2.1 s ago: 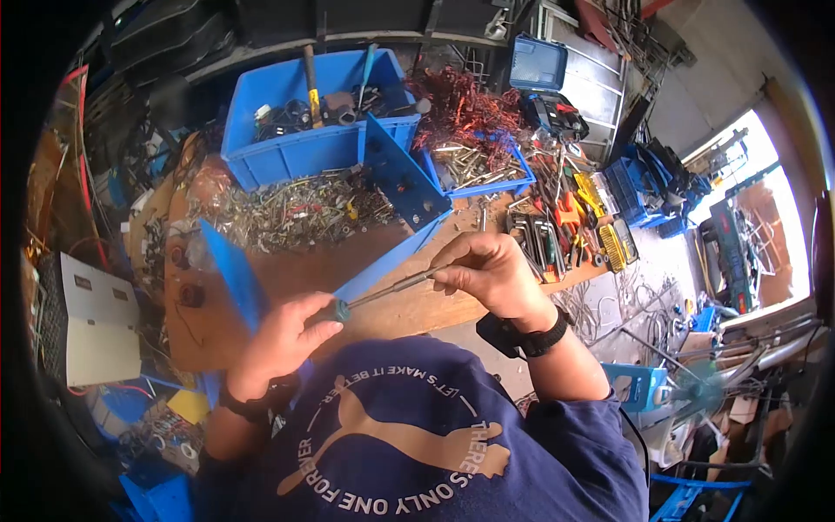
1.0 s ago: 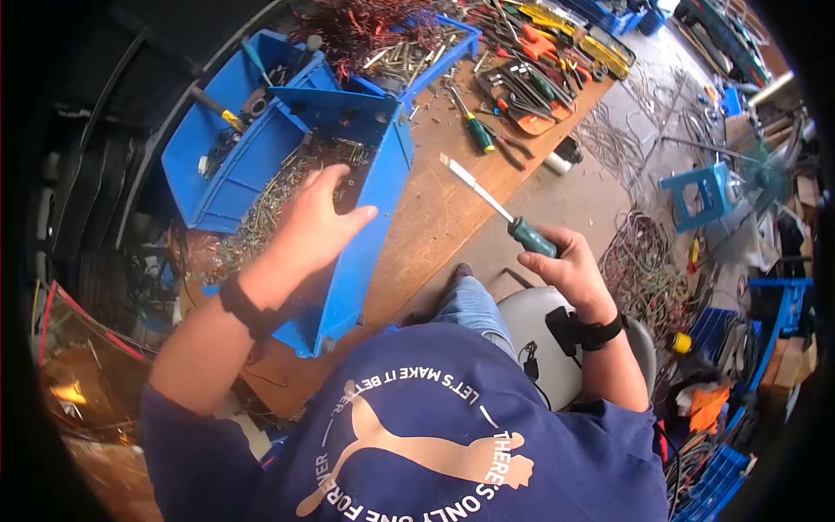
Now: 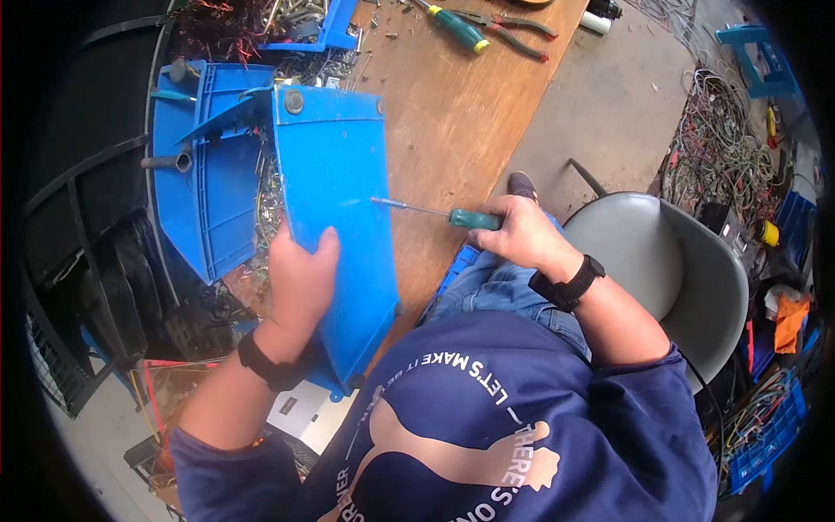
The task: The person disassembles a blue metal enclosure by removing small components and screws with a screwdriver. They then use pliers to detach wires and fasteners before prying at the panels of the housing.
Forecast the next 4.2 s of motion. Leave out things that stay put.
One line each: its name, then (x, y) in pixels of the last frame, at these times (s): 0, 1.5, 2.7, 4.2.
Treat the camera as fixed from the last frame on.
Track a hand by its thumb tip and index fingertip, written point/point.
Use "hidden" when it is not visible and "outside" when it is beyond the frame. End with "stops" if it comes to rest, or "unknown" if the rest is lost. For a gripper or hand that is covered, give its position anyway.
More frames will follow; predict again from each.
green-handled socket screwdriver: (446, 215) (444, 205) (447, 205) (497, 216)
blue metal enclosure: (335, 228) (329, 214) (325, 211) (324, 196)
left hand: (328, 229)/(322, 208) (325, 237)/(318, 217) (326, 233)/(318, 219) (311, 228)/(265, 196)
right hand: (479, 237)/(479, 223) (471, 211)/(472, 215) (477, 197)/(480, 216) (533, 281)/(510, 244)

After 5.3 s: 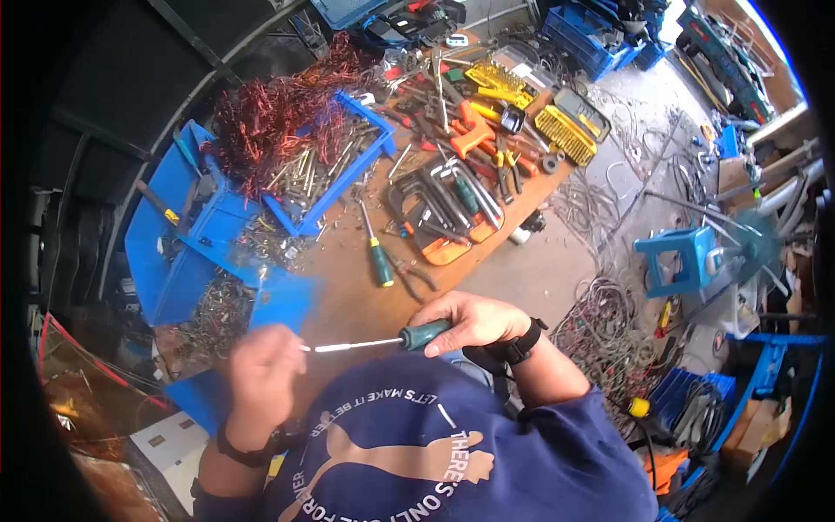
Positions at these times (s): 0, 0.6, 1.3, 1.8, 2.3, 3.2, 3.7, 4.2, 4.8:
green-handled socket screwdriver: (389, 341) (419, 225) (483, 143) (453, 105) (454, 96) (476, 88) (383, 161) (382, 187) (383, 192)
small metal nut: (304, 348) hidden hidden hidden (443, 115) hidden hidden hidden hidden
left hand: (295, 339)/(294, 361) (313, 303)/(314, 308) (418, 170)/(415, 168) (437, 134)/(434, 127) (450, 121)/(444, 113) (468, 75)/(458, 77) (433, 184)/(423, 173) (437, 208)/(428, 197) (437, 209)/(431, 203)
right hand: (427, 355)/(410, 343) (434, 258)/(434, 246) (504, 159)/(494, 157) (477, 119)/(470, 124) (477, 109)/(473, 115) (498, 101)/(484, 114) (508, 62)/(505, 64) (498, 64)/(499, 70) (499, 55)/(500, 58)

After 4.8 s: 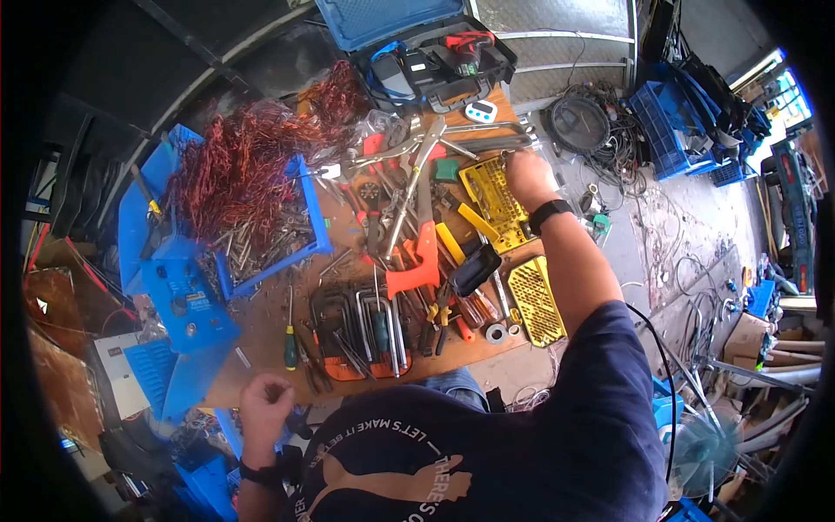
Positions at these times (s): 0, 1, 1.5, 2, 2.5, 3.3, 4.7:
green-handled socket screwdriver: (247, 364) (208, 412) (183, 432) (194, 428) (263, 411) (292, 390) hidden
small metal nut: hidden (245, 439) (215, 462) (229, 456) (316, 438) (349, 419) (343, 408)
small steel socket: hidden (244, 440) (219, 463) (232, 455) (322, 438) (355, 423) (391, 417)
left hand: (290, 391)/(285, 386) (250, 442)/(239, 438) (219, 461)/(209, 461) (229, 455)/(222, 454) (314, 438)/(312, 435) (345, 421)/(345, 415) (338, 412)/(340, 406)
right hand: (513, 166)/(515, 168) (253, 445)/(243, 439) (229, 468)/(217, 466) (237, 462)/(237, 459) (325, 447)/(331, 442) (358, 431)/(361, 424) (393, 421)/(396, 418)

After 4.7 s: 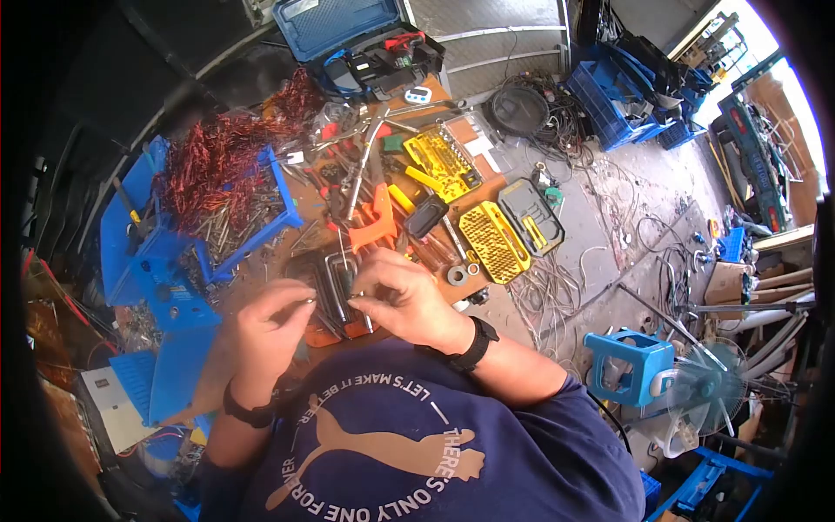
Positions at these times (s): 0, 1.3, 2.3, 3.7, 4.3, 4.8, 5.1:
green-handled socket screwdriver: hidden (241, 314) (244, 327) (311, 315) (282, 342) (290, 357) (290, 345)
small metal nut: (312, 300) (277, 320) (279, 334) hidden hidden hidden (293, 286)
small steel socket: (355, 296) (477, 144) hidden hidden hidden hidden hidden
small steel socket: hidden hidden hidden (465, 315) (406, 318) (354, 311) (301, 302)
left hand: (308, 308)/(308, 295) (281, 325)/(277, 315) (285, 339)/(281, 330) (316, 329)/(316, 328) (289, 314)/(291, 312) (268, 289)/(286, 285) (290, 298)/(307, 296)
right hand: (357, 304)/(359, 295) (483, 144)/(482, 142) (459, 136)/(459, 135) (466, 316)/(471, 313) (408, 322)/(410, 313) (294, 310)/(283, 292) (315, 309)/(309, 294)

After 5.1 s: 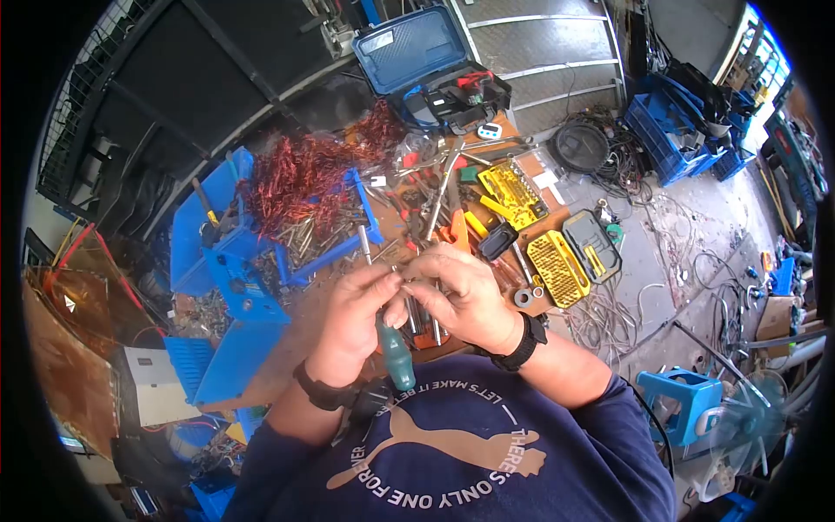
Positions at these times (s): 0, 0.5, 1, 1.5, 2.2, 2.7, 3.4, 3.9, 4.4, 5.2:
green-handled socket screwdriver: (384, 320) (345, 279) (353, 292) (356, 296) hidden hidden hidden (314, 352) (314, 356) (321, 338)
small metal nut: (394, 270) (401, 292) (404, 303) hidden hidden hidden hidden hidden hidden hidden
small steel socket: (402, 281) (407, 292) (410, 302) (410, 308) (551, 216) (517, 167) hidden hidden hidden hidden
left hand: (391, 280)/(405, 280) (400, 295)/(401, 280) (402, 304)/(405, 289) (403, 309)/(409, 292) (331, 323)/(329, 315) (322, 354)/(319, 349) (346, 352)/(344, 346) (349, 356)/(345, 351) (349, 359)/(346, 354) (355, 346)/(349, 343)
right hand: (412, 288)/(411, 274) (410, 301)/(413, 284) (410, 312)/(418, 294) (409, 317)/(429, 297) (550, 220)/(550, 216) (519, 170)/(516, 169) (515, 176)/(516, 175) (514, 176)/(517, 178) (517, 174)/(518, 174) (578, 217)/(581, 217)

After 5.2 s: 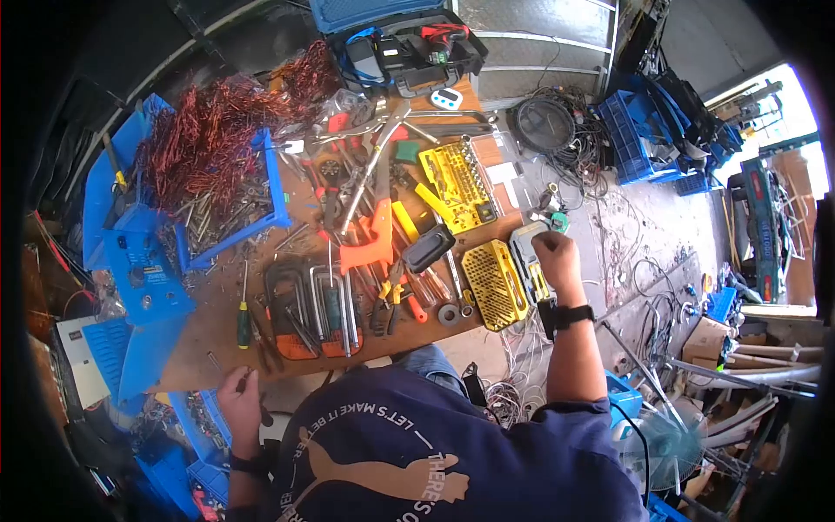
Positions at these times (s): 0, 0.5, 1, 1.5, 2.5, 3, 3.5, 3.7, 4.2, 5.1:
green-handled socket screwdriver: (218, 365) (239, 357) (259, 350) (250, 347) (163, 403) (160, 408) (216, 424) (226, 424) (252, 405) (236, 395)
small steel socket: (536, 239) (523, 252) (494, 271) (472, 359) (178, 435) (181, 433) (199, 452) (219, 448) hidden hidden
left hand: (254, 374)/(249, 369) (270, 371)/(265, 363) (278, 366)/(276, 361) (265, 366)/(265, 361) (193, 429)/(186, 422) (187, 430)/(181, 425) (235, 438)/(233, 436) (242, 438)/(242, 436) (270, 424)/(271, 419) (262, 412)/(257, 404)
right hand: (535, 241)/(538, 239) (526, 256)/(527, 253) (496, 275)/(498, 270) (471, 366)/(476, 355) (185, 441)/(173, 432) (188, 438)/(179, 433) (204, 458)/(201, 450) (225, 453)/(220, 448) (263, 439)/(260, 428) (308, 349)/(315, 341)

